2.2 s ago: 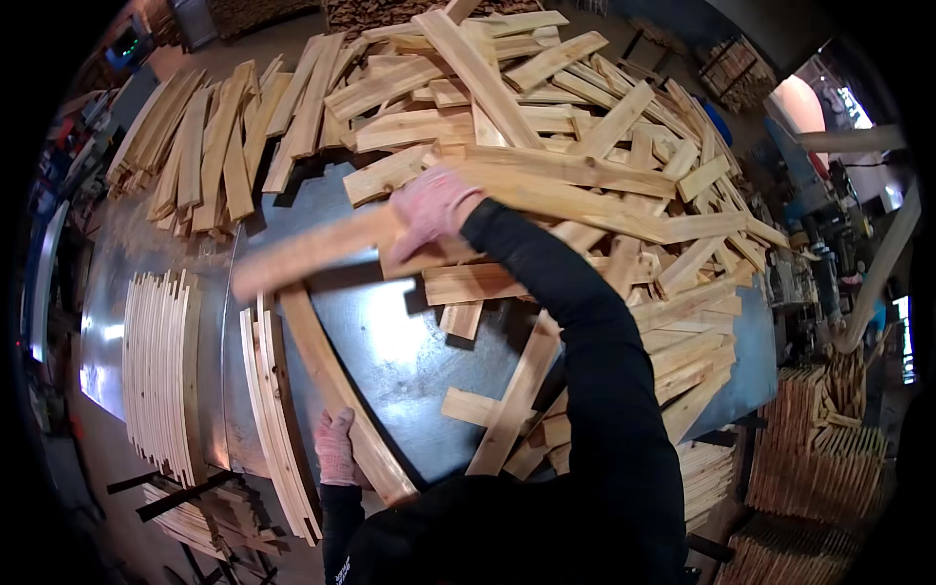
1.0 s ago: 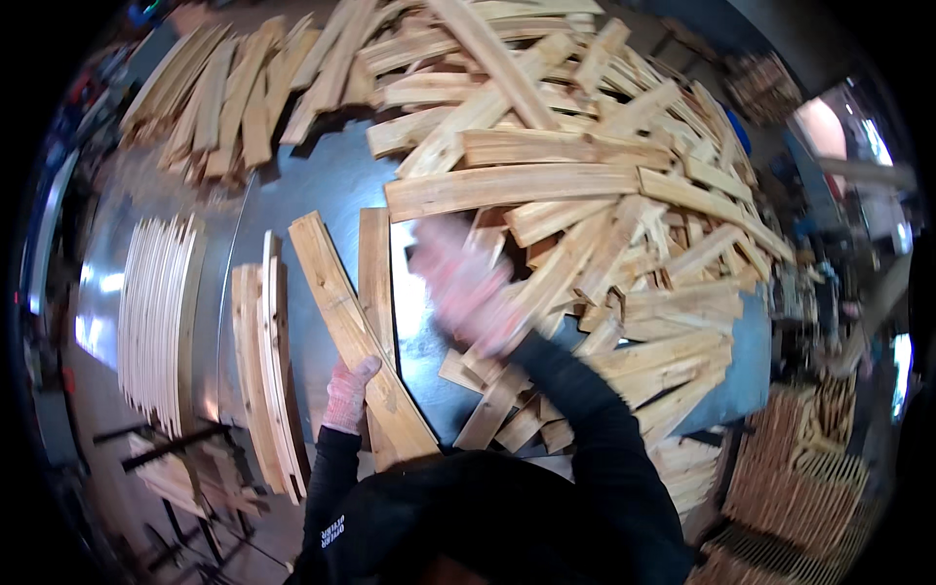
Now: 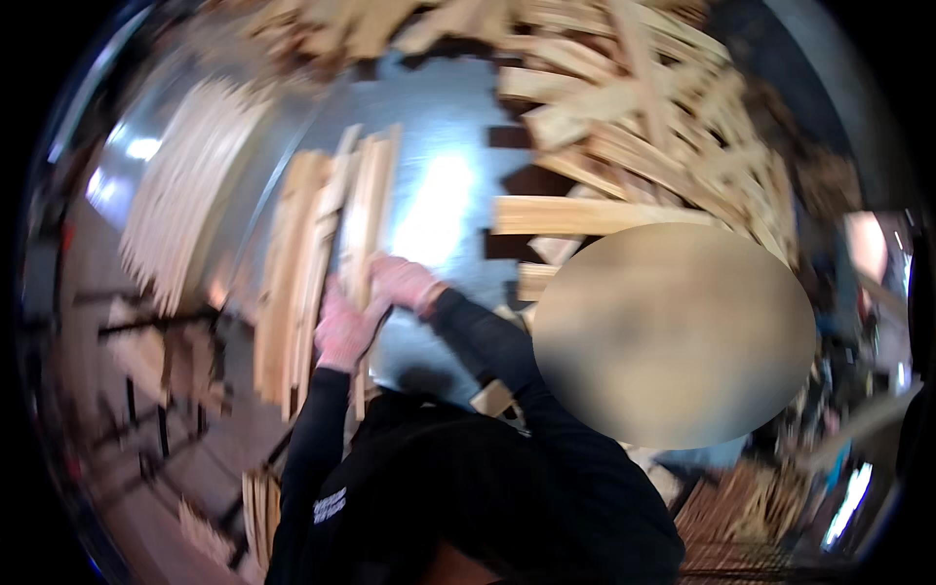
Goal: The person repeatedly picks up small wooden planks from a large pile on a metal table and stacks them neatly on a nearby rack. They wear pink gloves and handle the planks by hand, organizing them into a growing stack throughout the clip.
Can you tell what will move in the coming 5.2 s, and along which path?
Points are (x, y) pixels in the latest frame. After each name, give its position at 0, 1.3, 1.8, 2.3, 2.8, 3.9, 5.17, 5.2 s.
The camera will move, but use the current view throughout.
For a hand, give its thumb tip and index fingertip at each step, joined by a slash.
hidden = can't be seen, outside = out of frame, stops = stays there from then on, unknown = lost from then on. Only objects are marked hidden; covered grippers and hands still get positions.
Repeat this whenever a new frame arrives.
bundle of wooden planks: (300, 278) (300, 278) (300, 278) (300, 278) (316, 270) (324, 256) (276, 251) (271, 248)
yellowish wooden plank: hidden (326, 210) (219, 205) (219, 172) stops
knotty wooden plank: hidden (669, 226) (631, 213) (567, 151) (450, 276) (371, 257) hidden hidden
left hand: (377, 300)/(331, 277) (371, 299)/(365, 280) (204, 278)/(190, 260) (221, 247)/(191, 229) (319, 296)/(274, 267) (326, 201)/(306, 164) (215, 227)/(184, 209) (204, 224)/(177, 211)
right hand: (390, 279)/(391, 270) (610, 257)/(615, 238) (604, 241)/(598, 171) (543, 178)/(554, 126) (456, 232)/(452, 224) (369, 197)/(383, 187) (283, 276)/(331, 240) (273, 273)/(323, 237)

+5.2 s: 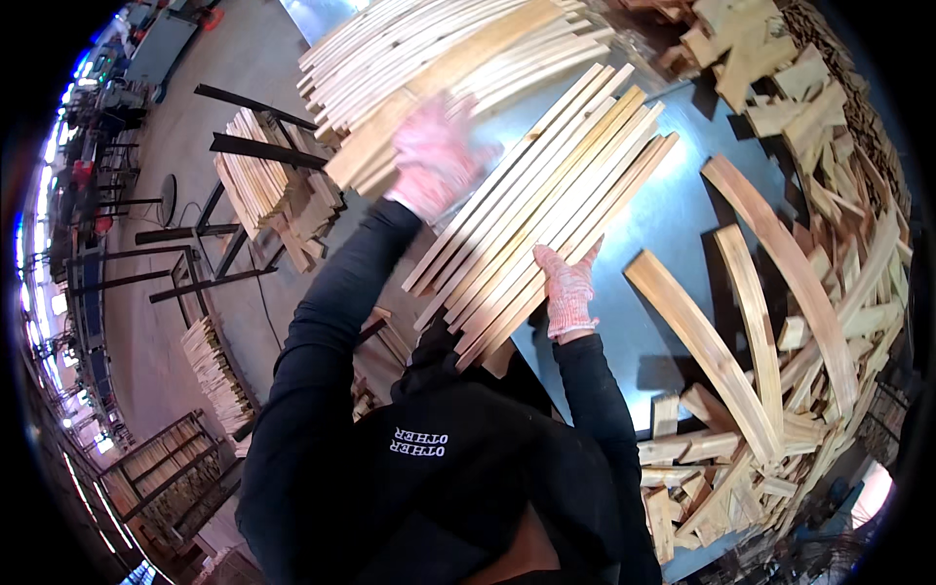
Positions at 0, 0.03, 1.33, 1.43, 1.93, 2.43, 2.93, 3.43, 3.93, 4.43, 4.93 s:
bundle of wooden planks: (538, 212) (534, 205) (436, 82) (422, 73) (432, 43) stops
yellowish wooden plank: (439, 80) (439, 80) (439, 80) (439, 80) (439, 80) outside outside stops
golden wooden plank: hidden hidden hidden hidden hidden outside outside (744, 89) (647, 218) (581, 227) (669, 262)
reddish wooden plank: (790, 271) (790, 271) (790, 271) (790, 271) (790, 271) (790, 271) (790, 271) (790, 271) (689, 350) (660, 311) (597, 259)
pale wooden plank: (709, 348) (709, 348) (709, 348) (709, 348) (709, 348) (709, 348) (709, 348) (709, 348) (709, 348) (709, 348) (724, 372)
left hand: (498, 148)/(465, 98) (478, 129)/(443, 88) (293, 153)/(333, 147) (274, 169)/(307, 157) (357, 34)/(330, 20) (399, 37)/(378, 44) (340, 55)/(328, 43) (486, 119)/(478, 86) (526, 264)/(525, 213) (521, 219)/(519, 210) (585, 258)/(587, 255)
right hand: (538, 249)/(593, 239) (529, 239)/(588, 230) (513, 1)/outside (495, 9)/outside (506, 66)/(522, 51) (359, 61)/(380, 71) (448, 90)/(473, 78) (613, 145)/(623, 89) (623, 275)/(657, 232) (674, 352)/(686, 313) (694, 335)/(716, 305)

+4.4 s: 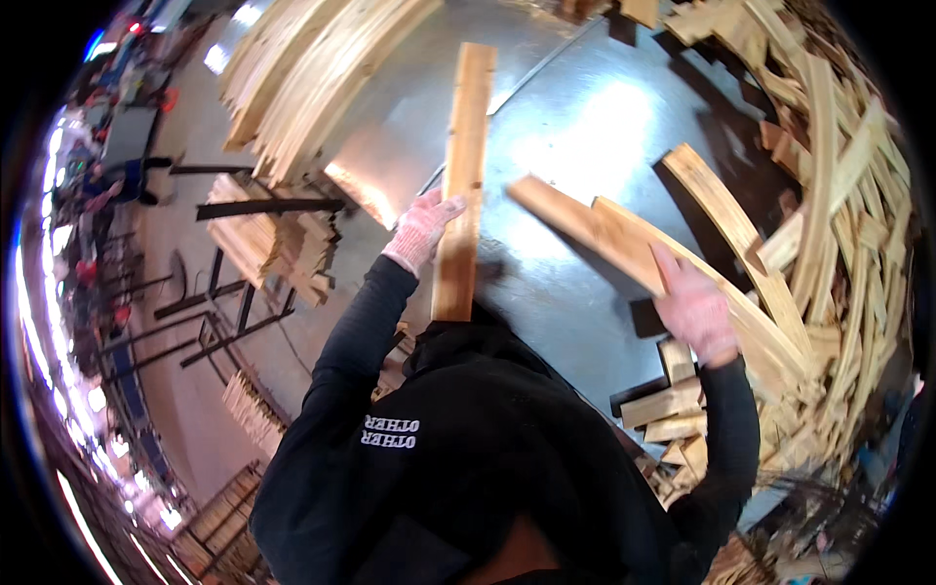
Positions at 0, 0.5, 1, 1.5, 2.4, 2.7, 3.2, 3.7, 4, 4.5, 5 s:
golden wooden plank: (462, 183) (567, 185) (646, 231) (676, 260) (603, 164) (520, 122) (493, 130) (502, 119) (518, 121) hidden hidden
reddish wooden plank: (629, 249) (542, 214) (586, 248) (621, 257) hidden hidden hidden hidden hidden hidden hidden
pale wooden plank: (709, 285) (720, 297) (584, 281) (625, 283) hidden hidden hidden hidden hidden hidden hidden
light wooden plank: (739, 234) (739, 234) (769, 284) (612, 276) (582, 202) (521, 185) (489, 184) (492, 190) (492, 184) (489, 109) (512, 159)
pinkish wooden plank: hidden hidden (810, 197) (809, 158) (717, 86) hidden (663, 153) (689, 120) (751, 16) hidden hidden
wide pale wooden plank: (826, 183) (826, 183) (826, 183) (826, 183) (826, 183) (826, 183) (826, 183) (826, 183) (826, 183) (759, 188) (560, 209)
left hand: (464, 199)/(465, 192) (537, 218)/(545, 215) (568, 230)/(569, 224) (592, 235)/(597, 233) (561, 208)/(556, 199) (497, 184)/(509, 182) (472, 176)/(462, 171) (473, 171)/(476, 172) (477, 167)/(478, 165) (481, 94)/(459, 84) (509, 200)/(462, 157)
right hand: (653, 287)/(655, 243) (675, 264)/(689, 227) (707, 234)/(720, 208) (791, 237)/(836, 246) (742, 94)/(744, 56) (748, 29)/(819, 36) (590, 250)/(651, 234) (623, 233)/(675, 209) (728, 176)/(789, 205) (650, 284)/(660, 229) (490, 294)/(510, 274)

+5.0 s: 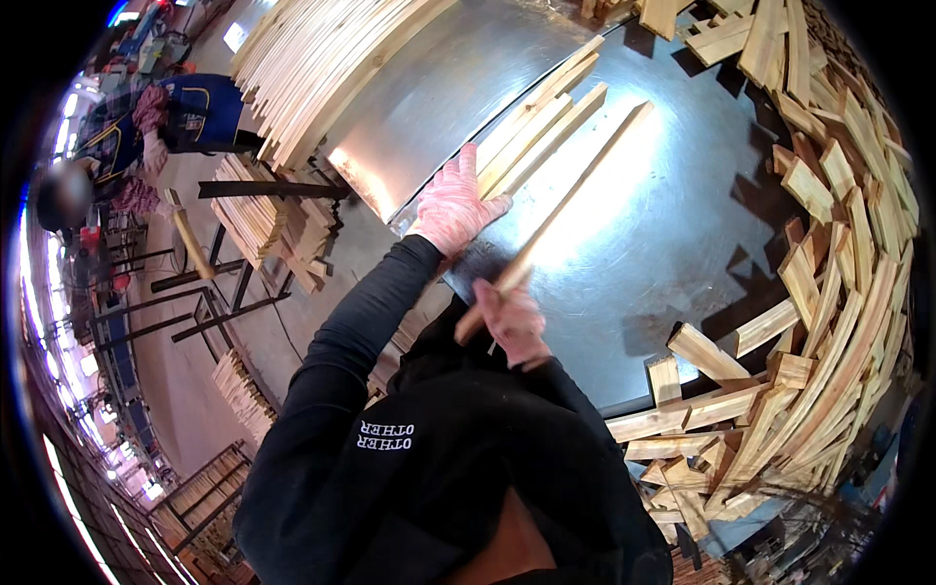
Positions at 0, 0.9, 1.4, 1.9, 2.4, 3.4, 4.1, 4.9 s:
light wooden plank: (512, 161) (523, 157) (460, 228) (460, 228) (494, 192) (431, 101) (358, 57) (366, 72)
wide pale wooden plank: (556, 216) (522, 152) hidden hidden hidden hidden hidden hidden
yellowish wooden plank: hidden hidden hidden hidden hidden (432, 83) (367, 38) (350, 70)
left hand: (505, 203)/(462, 155) (497, 233)/(457, 172) (340, 88)/(329, 45) (287, 90)/(273, 91) (457, 215)/(456, 187) (398, 153)/(393, 158) (349, 128)/(326, 87) (309, 115)/(319, 122)
right hand: (479, 296)/(502, 277) (584, 37)/(618, 33) (396, 59)/(407, 8) (573, 193)/(614, 168) (511, 192)/(559, 205) (407, 119)/(468, 103) (371, 103)/(390, 102) (577, 279)/(601, 261)

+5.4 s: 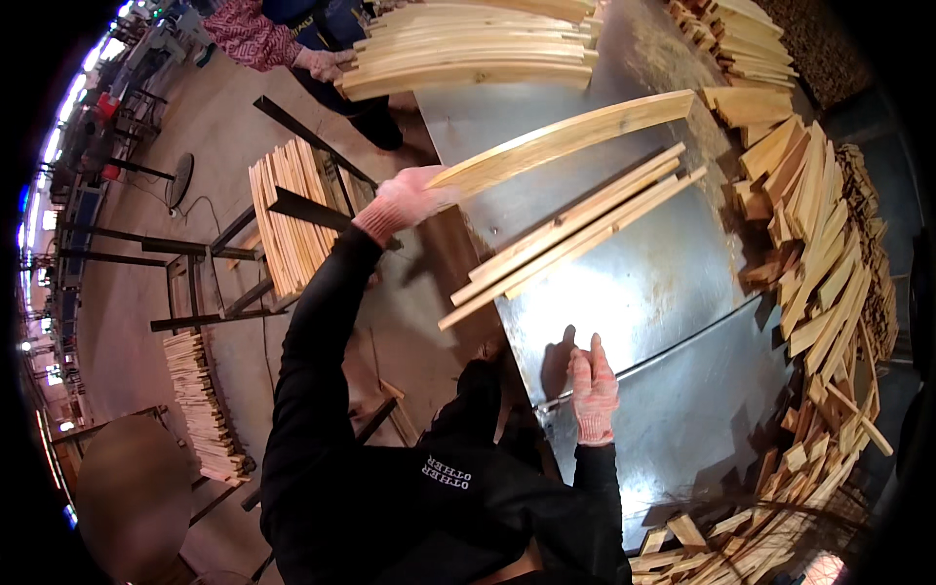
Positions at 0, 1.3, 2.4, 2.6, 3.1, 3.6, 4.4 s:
golden wooden plank: hidden (600, 284) (714, 547) (707, 525) (685, 507) (694, 503) (690, 517)
reddish wooden plank: hidden hidden (781, 561) (781, 540) (696, 521) (698, 523) (695, 538)
pale knotty wooden plank: hidden hidden (789, 541) (789, 541) (789, 541) (789, 541) (729, 571)
left hand: (457, 190)/(455, 176) (303, 286)/(303, 278) (689, 557)/(701, 538) (721, 518)/(722, 510) (709, 487)/(708, 473) (710, 490)/(707, 473) (709, 500)/(710, 483)
right hand: (578, 362)/(596, 338) (554, 370)/(573, 349) (707, 564)/(739, 546) (752, 554)/(757, 567) (721, 557)/(740, 565) (713, 557)/(733, 547) (694, 578)/(717, 571)

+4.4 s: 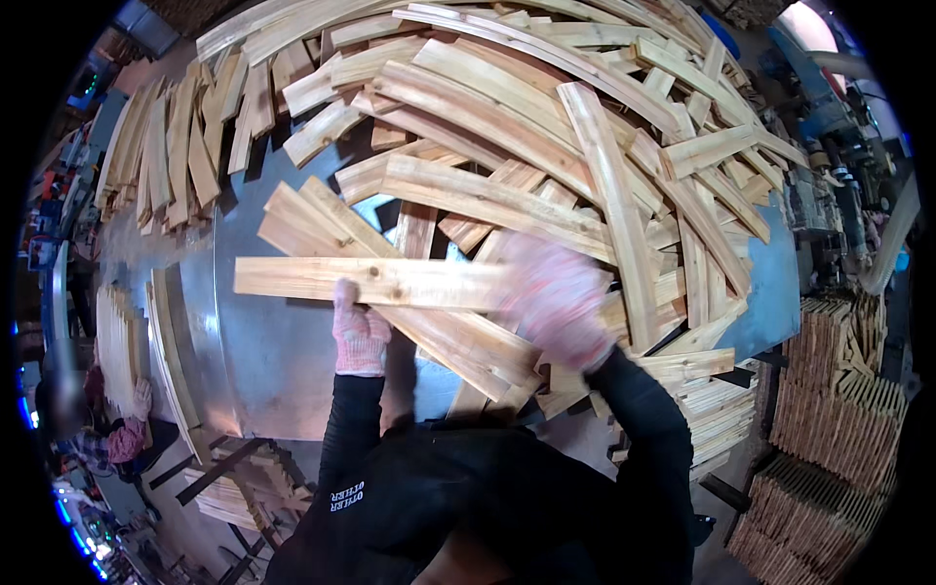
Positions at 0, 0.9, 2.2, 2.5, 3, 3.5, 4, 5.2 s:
light wooden plank: (173, 366) (173, 366) (173, 366) (173, 366) (156, 382) (136, 374) (163, 384) (163, 384)
golden wooden plank: (417, 285) (227, 338) hidden hidden hidden hidden hidden hidden
reddish wooden plank: (395, 307) (226, 365) hidden hidden hidden hidden hidden hidden
pale knotty wooden plank: (380, 281) (206, 343) hidden hidden hidden hidden hidden hidden
small bunch of wooden planks: (505, 124) (360, 205) (217, 382) (185, 377) (149, 389) (144, 376) (175, 380) (175, 380)
wide light wooden plank: hidden hidden hidden hidden hidden (465, 144) (431, 163) (407, 231)
brown-streaked wooden plank: hidden hidden hidden hidden hidden hidden (516, 114) (395, 265)
left hand: (346, 281)/(351, 266) (197, 331)/(202, 314) (252, 408)/(269, 386) (225, 392)/(224, 390) (173, 389)/(169, 385) (200, 373)/(179, 353) (456, 224)/(460, 206) (381, 270)/(400, 254)
right hand: (498, 302)/(514, 243) (425, 227)/(384, 240) (246, 388)/(266, 343) (213, 372)/(225, 327) (191, 397)/(202, 363) (471, 220)/(510, 178) (501, 125)/(530, 94) (423, 248)/(444, 182)

